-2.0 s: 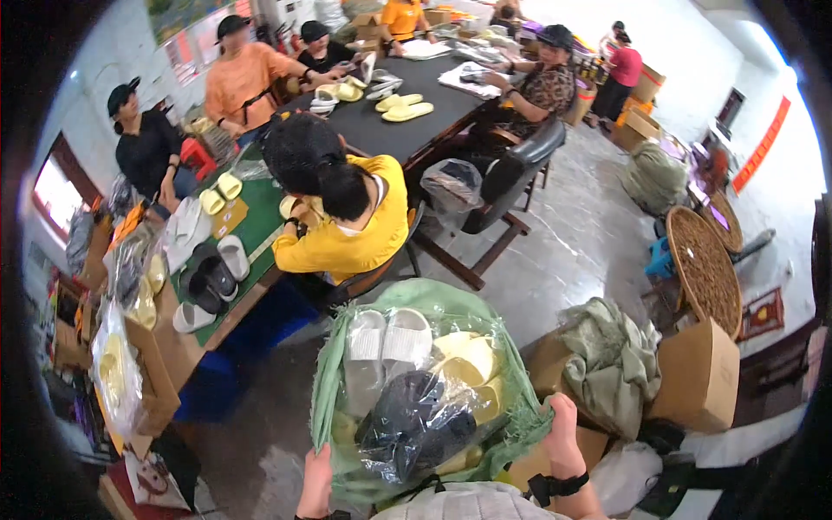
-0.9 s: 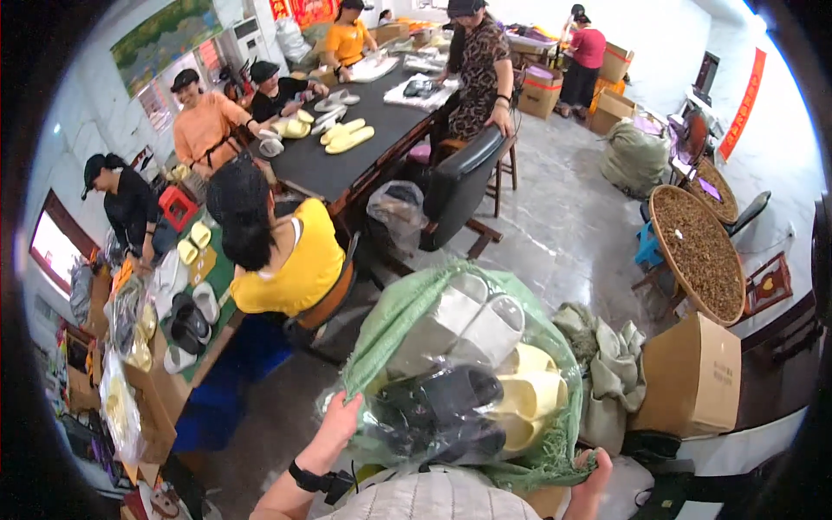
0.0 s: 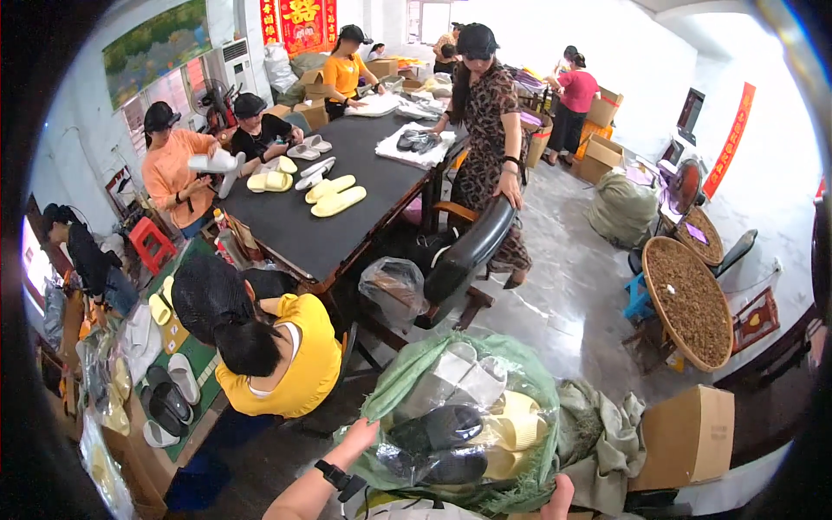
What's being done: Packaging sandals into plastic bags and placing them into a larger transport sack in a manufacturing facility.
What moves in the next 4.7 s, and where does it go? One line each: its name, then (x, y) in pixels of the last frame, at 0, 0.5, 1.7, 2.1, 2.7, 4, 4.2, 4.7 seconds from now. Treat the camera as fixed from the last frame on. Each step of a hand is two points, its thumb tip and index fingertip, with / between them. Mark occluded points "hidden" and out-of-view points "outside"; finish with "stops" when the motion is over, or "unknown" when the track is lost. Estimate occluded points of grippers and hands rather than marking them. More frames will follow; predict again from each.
green woven sack full of sandals: (462, 422) (475, 420) (497, 390) (496, 404) (457, 423) (428, 429) stops
left hand: (378, 421)/(373, 424) (406, 434)/(393, 437) (403, 426)/(393, 428) (387, 431)/(379, 428) (370, 452)/(366, 450) (339, 472)/(332, 470) (338, 476)/(331, 472) (341, 463)/(334, 461)
right hand: (561, 474)/(555, 478) (561, 462)/(554, 460) (518, 470)/(516, 472) (527, 468)/(524, 471) (547, 492)/(543, 496) (531, 499)/(528, 507) stops

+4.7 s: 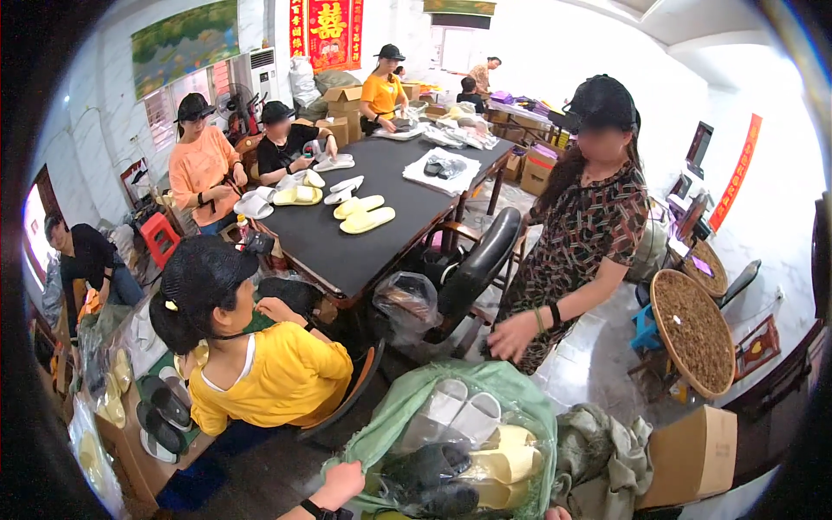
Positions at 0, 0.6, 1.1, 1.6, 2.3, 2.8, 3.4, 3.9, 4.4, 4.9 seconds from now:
green woven sack full of sandals: (452, 445) (476, 419) (524, 388) (557, 351) (576, 332) (598, 288) (599, 268) (598, 231) (589, 214) (580, 186)
left hand: (364, 476)/(355, 473) (417, 430)/(404, 438) (500, 377)/(484, 389) (542, 315)/(540, 305) (531, 337)/(518, 339) (565, 261)/(560, 265) (572, 235)/(565, 241) (600, 189)/(595, 191) (586, 183)/(581, 187) (577, 147)/(575, 147)
right hand: (554, 509)/(551, 518) (598, 474)/(593, 479) (631, 436)/(621, 439) (629, 384)/(618, 382) (654, 332)/(650, 333) (674, 293)/(671, 291) (609, 289)/(607, 305) (617, 213)/(612, 217) (610, 194)/(610, 196) (607, 160)/(606, 159)

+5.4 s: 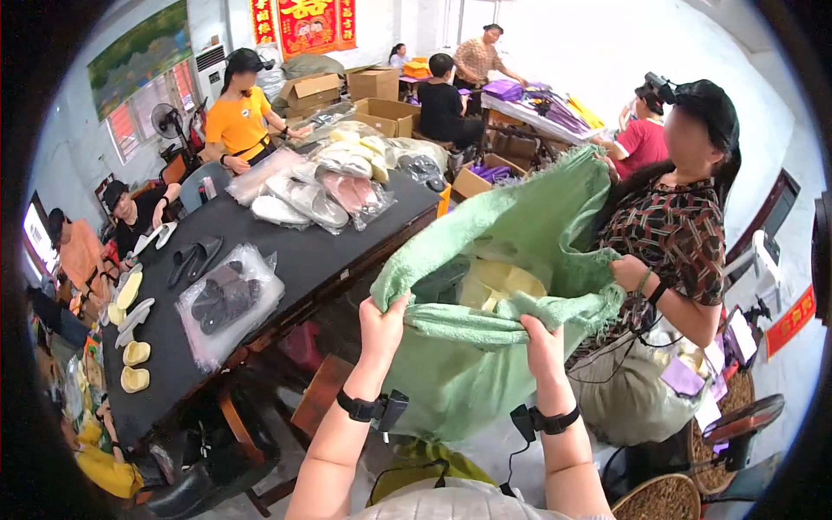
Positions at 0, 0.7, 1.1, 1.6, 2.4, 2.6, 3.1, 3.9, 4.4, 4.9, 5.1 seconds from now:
green woven sack full of sandals: (494, 305) (472, 291) (466, 294) (468, 283) (465, 310) stops
left hand: (405, 292)/(405, 286) (441, 345)/(431, 347) (449, 347)/(434, 356) (430, 345)/(418, 351) (376, 419)/(365, 418) (363, 448)/(350, 447) (354, 495)/(341, 497) outside outside unknown
right hand: (524, 316)/(529, 300) (526, 335)/(526, 321) (528, 338)/(522, 332) (504, 333)/(497, 328) (472, 321)/(481, 329) (486, 321)/(492, 334) (465, 375)/(478, 374) (346, 436)/(354, 431) outside/(274, 511) outside outside

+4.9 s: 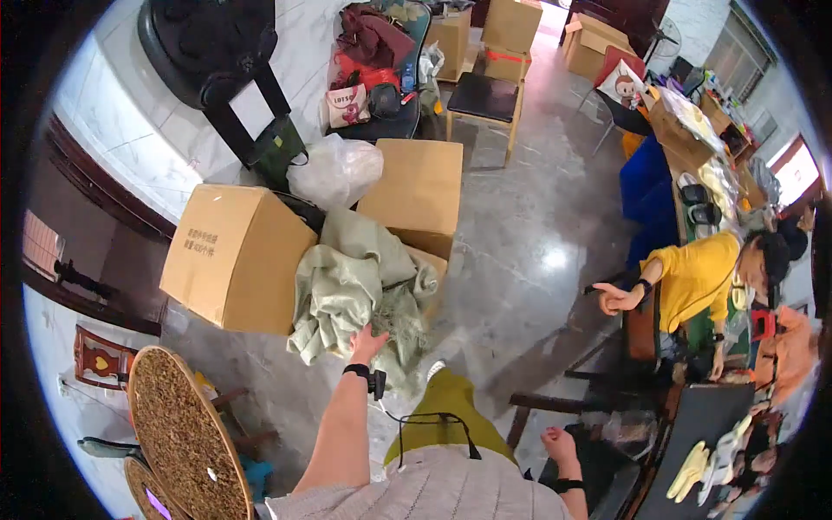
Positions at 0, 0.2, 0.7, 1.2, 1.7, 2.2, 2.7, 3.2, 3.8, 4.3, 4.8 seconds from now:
empty gray-green woven sack: (358, 292) (358, 292) (415, 279) (401, 304) (399, 304) (403, 288) (401, 275) (400, 276) (413, 275) (402, 268) (435, 283)
translucent white plastic bag: (335, 170) (335, 170) (335, 170) (335, 170) (335, 170) (330, 157) (338, 169) (340, 174) (340, 145) (360, 135) (398, 185)
left hand: (389, 334)/(375, 326) (373, 276)/(374, 266) (533, 255)/(541, 251) (341, 317)/(332, 305) (346, 346)/(340, 342) (429, 318)/(421, 320) (458, 283)/(452, 286) (481, 258)/(478, 263) (503, 248)/(498, 253) (503, 225)/(494, 230) (523, 198)/(516, 205)
right hand: (541, 437)/(547, 431) (539, 414)/(543, 410) (500, 327)/(494, 303) (477, 285)/(459, 275) (379, 188)/(380, 202) (356, 114)/(345, 122) (358, 184)/(355, 185) (351, 180)/(340, 174) (326, 99)/(322, 97) (340, 110)/(335, 132) (429, 120)/(404, 144)

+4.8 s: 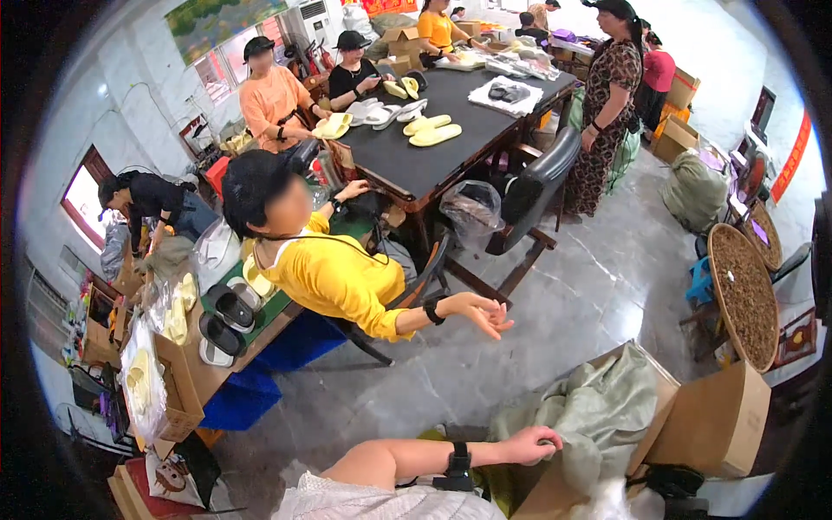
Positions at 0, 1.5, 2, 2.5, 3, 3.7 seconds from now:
empty gray-green woven sack: (591, 416) (589, 438) (589, 439) (594, 447) (593, 445) (557, 444)
translucent white plastic bag: (605, 503) outside outside outside outside (634, 517)
white stack of plastic cups: hidden (598, 518) (570, 514) outside hidden hidden
left hand: (553, 450)/(558, 447) (490, 423)/(498, 417) (506, 396)/(514, 387) (524, 414)/(529, 407) (520, 408)/(524, 398) (417, 434)/(419, 420)
right hand: (645, 514)/(655, 498) (556, 516)/outside (577, 512)/outside outside outside (621, 500)/(625, 495)

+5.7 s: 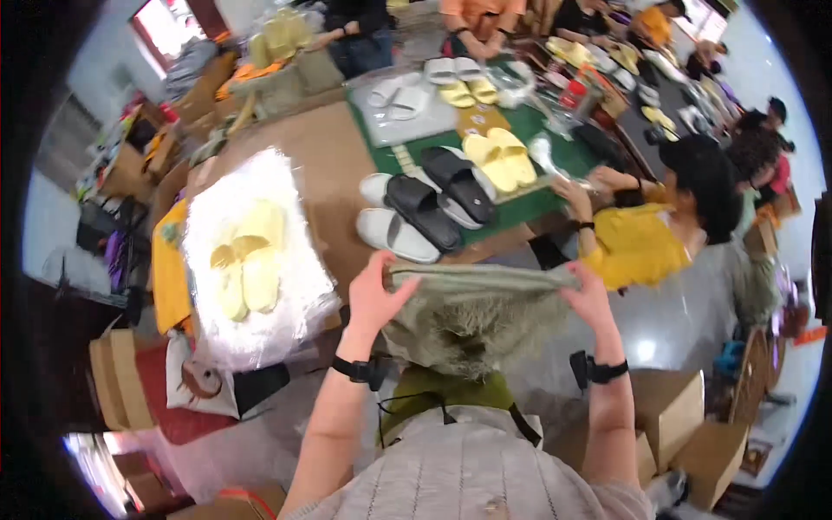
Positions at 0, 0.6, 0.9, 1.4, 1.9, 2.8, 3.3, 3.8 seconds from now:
empty gray-green woven sack: (474, 312) (504, 322) (549, 354) (532, 370) (523, 371) (437, 319) (418, 309) (420, 295)
left hand: (418, 284)/(397, 257) (399, 266)/(402, 259) (440, 300)/(431, 260) (404, 316)/(400, 299) (487, 354)/(486, 344) (389, 301)/(384, 299) (382, 282)/(377, 281) (383, 258)/(382, 260)
right hand: (564, 297)/(572, 269) (623, 319)/(629, 306) (670, 322)/(669, 315) (641, 365)/(648, 358) (498, 404)/(506, 359) (471, 297)/(473, 300) (472, 275)/(465, 278) (484, 272)/(476, 272)

